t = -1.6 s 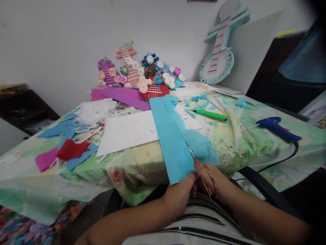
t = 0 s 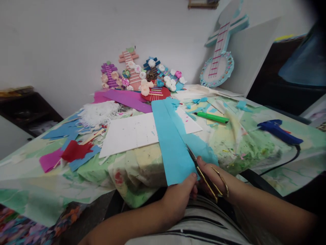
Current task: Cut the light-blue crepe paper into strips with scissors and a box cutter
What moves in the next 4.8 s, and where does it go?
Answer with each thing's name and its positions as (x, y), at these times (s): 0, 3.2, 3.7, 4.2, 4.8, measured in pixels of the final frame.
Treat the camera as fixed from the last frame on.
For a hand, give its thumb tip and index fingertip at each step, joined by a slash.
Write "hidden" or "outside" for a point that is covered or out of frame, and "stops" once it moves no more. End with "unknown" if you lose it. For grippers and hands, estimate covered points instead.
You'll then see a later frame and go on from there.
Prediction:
gold-handled scissors: (203, 171) hidden (194, 163) (201, 167) (221, 146)
left hand: (194, 174)/(193, 190) (194, 177)/(191, 190) (192, 178)/(191, 193) (190, 177)/(189, 191) (170, 161)/(173, 150)

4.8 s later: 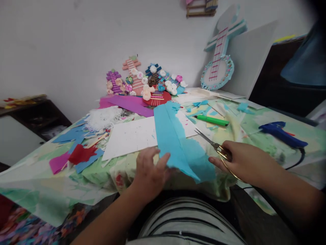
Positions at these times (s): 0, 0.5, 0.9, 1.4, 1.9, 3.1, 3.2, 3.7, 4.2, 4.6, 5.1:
light-blue crepe paper sheet: (175, 140) (174, 139) (177, 132) (179, 139) (178, 138) (167, 151) (166, 150) (164, 150) (163, 151) (163, 145) (162, 146)
gold-handled scissors: (218, 149) (217, 170) (218, 159) (196, 152) (194, 146) (199, 169) (202, 172) (194, 168) (189, 165) (191, 169) (186, 168)
left hand: (167, 164)/(169, 153) (170, 158)/(175, 156) (174, 130)/(172, 133) (186, 128)/(186, 128) (179, 133)/(179, 133) (158, 180)/(165, 174) (156, 179)/(164, 174) (154, 180)/(162, 174) (149, 176)/(159, 171) (146, 167)/(153, 160) (146, 170)/(151, 164)
right hand: (209, 158)/(225, 160) (207, 161)/(208, 181) (212, 163)/(226, 167) (193, 158)/(198, 149) (191, 153)/(196, 147) (191, 150)/(199, 185) (192, 152)/(199, 187) (186, 151)/(192, 181) (183, 148)/(188, 178) (184, 152)/(190, 184) (180, 150)/(184, 178)

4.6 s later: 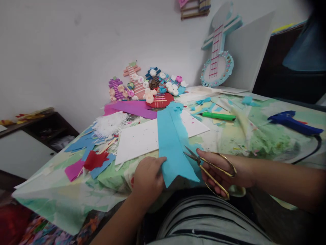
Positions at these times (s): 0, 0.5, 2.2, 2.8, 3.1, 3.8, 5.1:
light-blue crepe paper sheet: (175, 144) (174, 145) (178, 156) (179, 152) (177, 149) (180, 147) (179, 146)
gold-handled scissors: (206, 165) (200, 165) (200, 176) (202, 172) (203, 172) (215, 184) (214, 188)
left hand: (161, 167)/(166, 160) (162, 170)/(166, 163) (185, 174)/(176, 181) (204, 193)/(200, 180) (197, 184)/(199, 182) (191, 165)/(184, 150) (187, 159)/(183, 147)
right hand: (196, 150)/(207, 180) (192, 148)/(200, 175) (192, 168)/(193, 182) (194, 169)/(194, 176) (194, 171)/(198, 178) (206, 185)/(213, 197) (210, 192)/(218, 205)

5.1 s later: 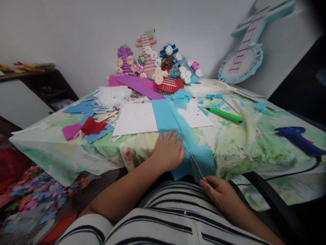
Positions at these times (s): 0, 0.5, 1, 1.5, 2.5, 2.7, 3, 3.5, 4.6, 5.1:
gold-handled scissors: (203, 178) (203, 178) (203, 176) (201, 174) (200, 171) (200, 170) (200, 171) (198, 167) (197, 165) (196, 164)
right hand: (198, 181)/(202, 193) (197, 180)/(202, 193) (196, 177)/(200, 188) (193, 173)/(197, 186) (193, 172)/(197, 182) (192, 169)/(196, 181) (191, 171)/(197, 181) (190, 164)/(196, 178) (188, 158)/(195, 173) (188, 162)/(196, 176)

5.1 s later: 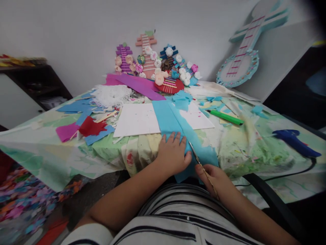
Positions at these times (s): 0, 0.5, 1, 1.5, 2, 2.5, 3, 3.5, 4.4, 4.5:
light-blue crepe paper sheet: (180, 133) (180, 133) (179, 133) (178, 136) (179, 137) (179, 138) (174, 140) (175, 142) (178, 134) (178, 133)
gold-handled scissors: (202, 167) (213, 171) (211, 165) (206, 163) (204, 161) (202, 165) (199, 163) (204, 168) (202, 166) (203, 165)
right hand: (193, 164)/(201, 179) (202, 158)/(213, 180) (201, 155)/(211, 175) (196, 149)/(205, 168) (195, 147)/(200, 165) (192, 150)/(197, 167) (191, 151)/(196, 169) (194, 158)/(200, 175) (193, 163)/(200, 174) (193, 162)/(202, 175)

